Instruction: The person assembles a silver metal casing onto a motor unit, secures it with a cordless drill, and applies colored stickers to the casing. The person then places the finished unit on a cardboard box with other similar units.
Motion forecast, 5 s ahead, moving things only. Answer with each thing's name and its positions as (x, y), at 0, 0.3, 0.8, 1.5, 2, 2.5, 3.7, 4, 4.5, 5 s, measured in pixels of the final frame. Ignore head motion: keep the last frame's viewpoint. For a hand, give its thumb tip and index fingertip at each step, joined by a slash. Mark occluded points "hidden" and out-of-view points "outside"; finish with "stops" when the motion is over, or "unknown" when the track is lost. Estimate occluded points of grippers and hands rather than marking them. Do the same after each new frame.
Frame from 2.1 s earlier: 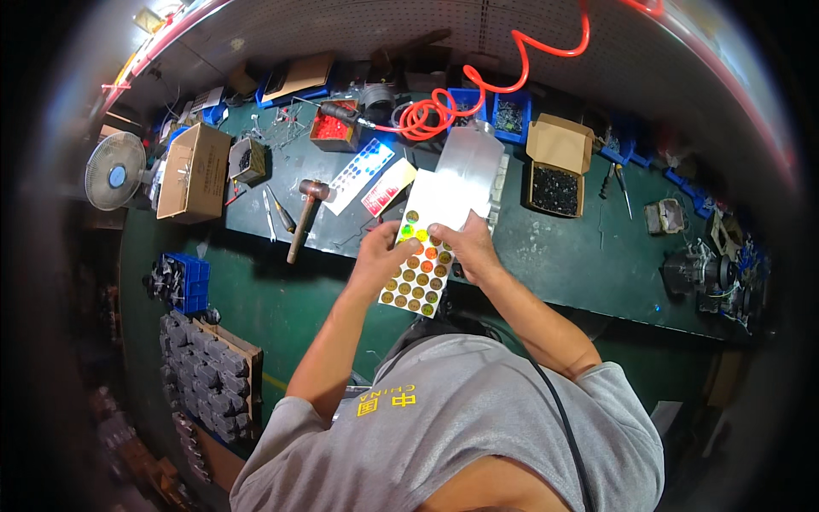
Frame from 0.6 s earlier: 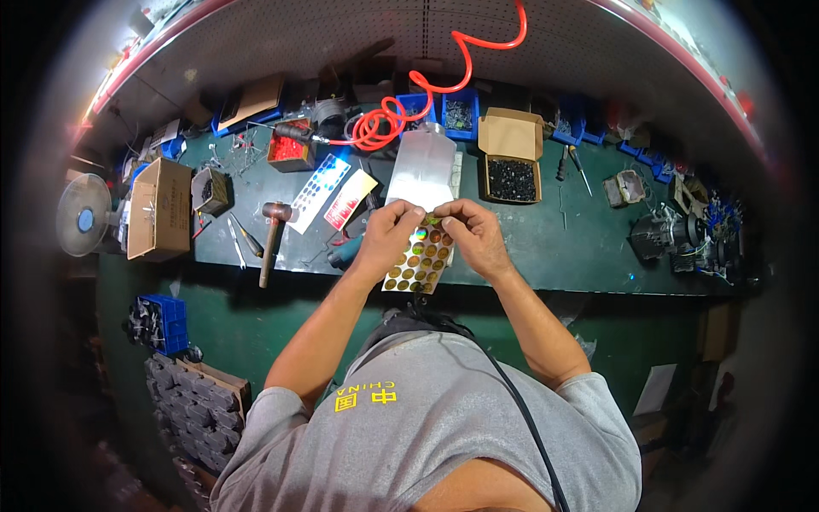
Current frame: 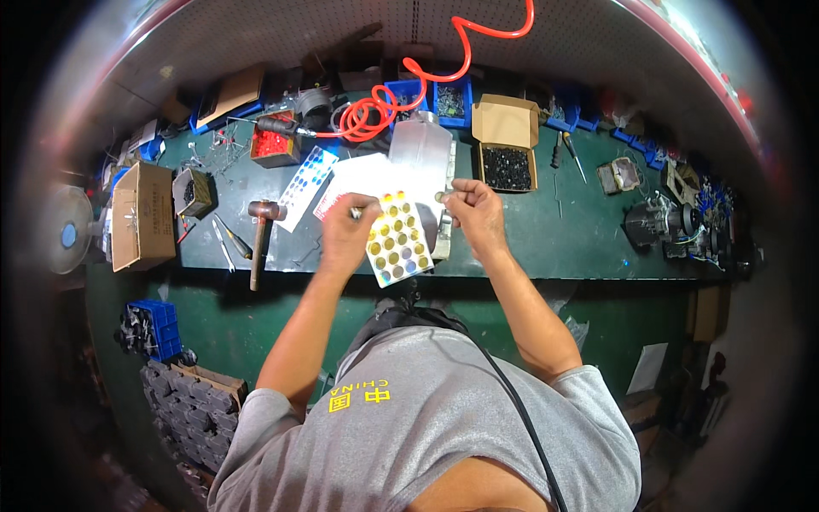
sheet of round gold stickers: (381, 218) (308, 244) (300, 255) (300, 251) (295, 249) stops
sheet of oval holographic stickers: (306, 188) (306, 188) (306, 188) (306, 188) (306, 188) (306, 182) (311, 181) (314, 173) (321, 177) (344, 186)
round gold sticker: (440, 197) (422, 206) stops
left hand: (377, 211)/(375, 208) (300, 252)/(299, 246) (295, 261)/(295, 256) (297, 261)/(297, 258) (297, 261)/(292, 255) (312, 208)/(292, 191) (315, 174)/(304, 168) (308, 177)/(315, 176) (328, 192)/(338, 189) (348, 195)/(352, 191)
right hand: (444, 202)/(450, 189) (429, 208)/(437, 196) (440, 204)/(450, 193) (430, 210)/(443, 198) (433, 208)/(447, 197) (469, 266)/(474, 263) (458, 268)/(460, 266) (377, 199)/(379, 194) (340, 195)/(347, 178) (365, 191)/(371, 176)

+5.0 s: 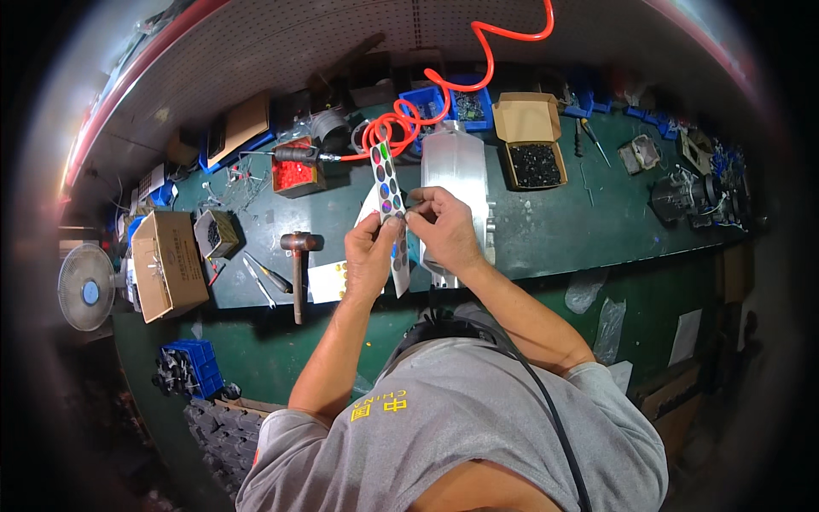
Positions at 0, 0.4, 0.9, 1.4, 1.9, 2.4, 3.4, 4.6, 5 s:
silver metal-cased motor unit: (456, 192) (456, 192) (456, 192) (456, 192) (456, 192) (456, 192) (449, 203) (504, 213) (580, 203)
sheet of oval holographic stickers: (392, 215) (412, 223) (422, 227) (383, 253) (376, 271) (376, 271) (348, 221) stops
round gold sticker: (467, 220) (467, 220) (467, 220) (467, 220) (467, 220) (467, 220) (461, 223) (529, 224) hidden
oval holographic sticker: (401, 214) (419, 204) (427, 205) (470, 192) (466, 188) (465, 190) (460, 191) hidden hidden
left hand: (394, 222)/(397, 216) (399, 237)/(410, 211) (408, 247)/(419, 214) (374, 264)/(373, 238) (366, 281)/(361, 255) (370, 280)/(362, 256) (431, 277)/(443, 279) (486, 213)/(459, 188) (583, 190)/(575, 160)
right hand: (412, 216)/(414, 199) (427, 214)/(430, 199) (431, 215)/(432, 207) (479, 184)/(488, 171) (468, 186)/(479, 172) (468, 186)/(479, 170) (449, 120)/(446, 121) (540, 199)/(516, 212) (606, 211)/(589, 218)

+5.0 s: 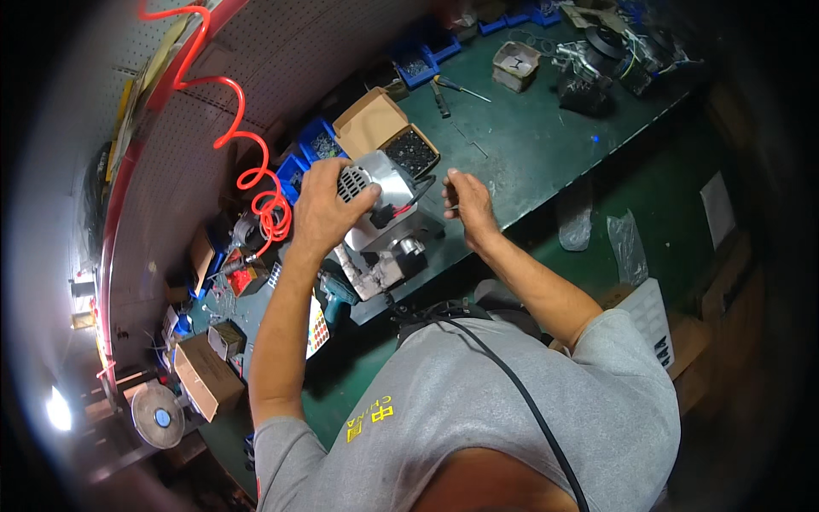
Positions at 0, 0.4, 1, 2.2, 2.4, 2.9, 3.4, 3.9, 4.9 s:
silver metal-cased motor unit: (379, 202) (400, 218) (404, 214) (419, 195) (417, 203) (374, 262) (314, 393) (286, 460) outside
left hand: (369, 192)/(349, 169) (396, 180)/(382, 160) (399, 174)/(384, 158) (418, 192)/(391, 172) (407, 216)/(378, 196) (344, 310)/(319, 299) (292, 456)/(286, 444) (295, 495)/(294, 488) outside
right hand: (450, 172)/(444, 188) (468, 224)/(456, 228) (427, 245)/(429, 245) (473, 191)/(470, 197) (447, 185)/(441, 192) (417, 192)/(411, 207) (313, 278)/(319, 284) (243, 397)/(249, 397) outside

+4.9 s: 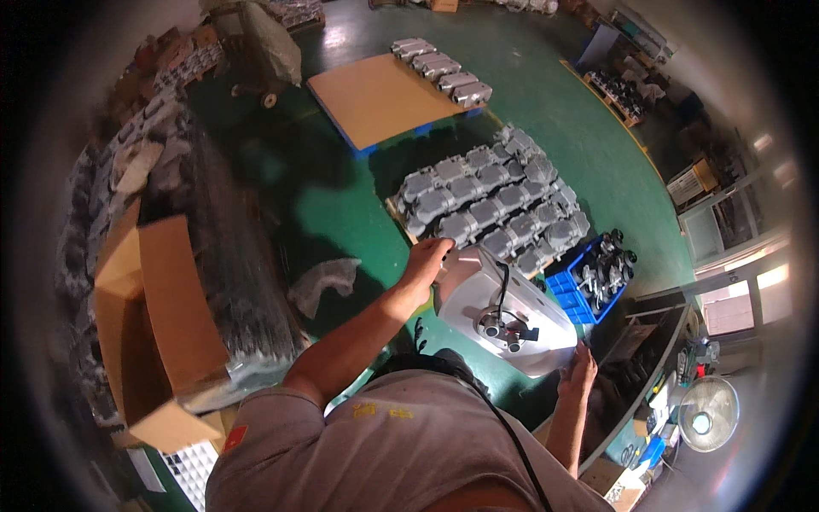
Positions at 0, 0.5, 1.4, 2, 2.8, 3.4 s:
silver metal-cased motor unit: (504, 311) (429, 147) (365, 72) (394, 98) (420, 116) (421, 121)
oval holographic sticker: hidden (452, 136) hidden hidden (422, 117) hidden
left hand: (449, 241)/(452, 246) (370, 103)/(374, 109) (325, 64)/(329, 72) (357, 89)/(357, 97) (399, 126)/(397, 122) (400, 134)/(396, 131)
right hand: (581, 341)/(577, 348) (503, 170)/(497, 173) (411, 65)/(410, 68) (429, 98)/(431, 103) (446, 109)/(446, 110) (444, 112)/(446, 112)

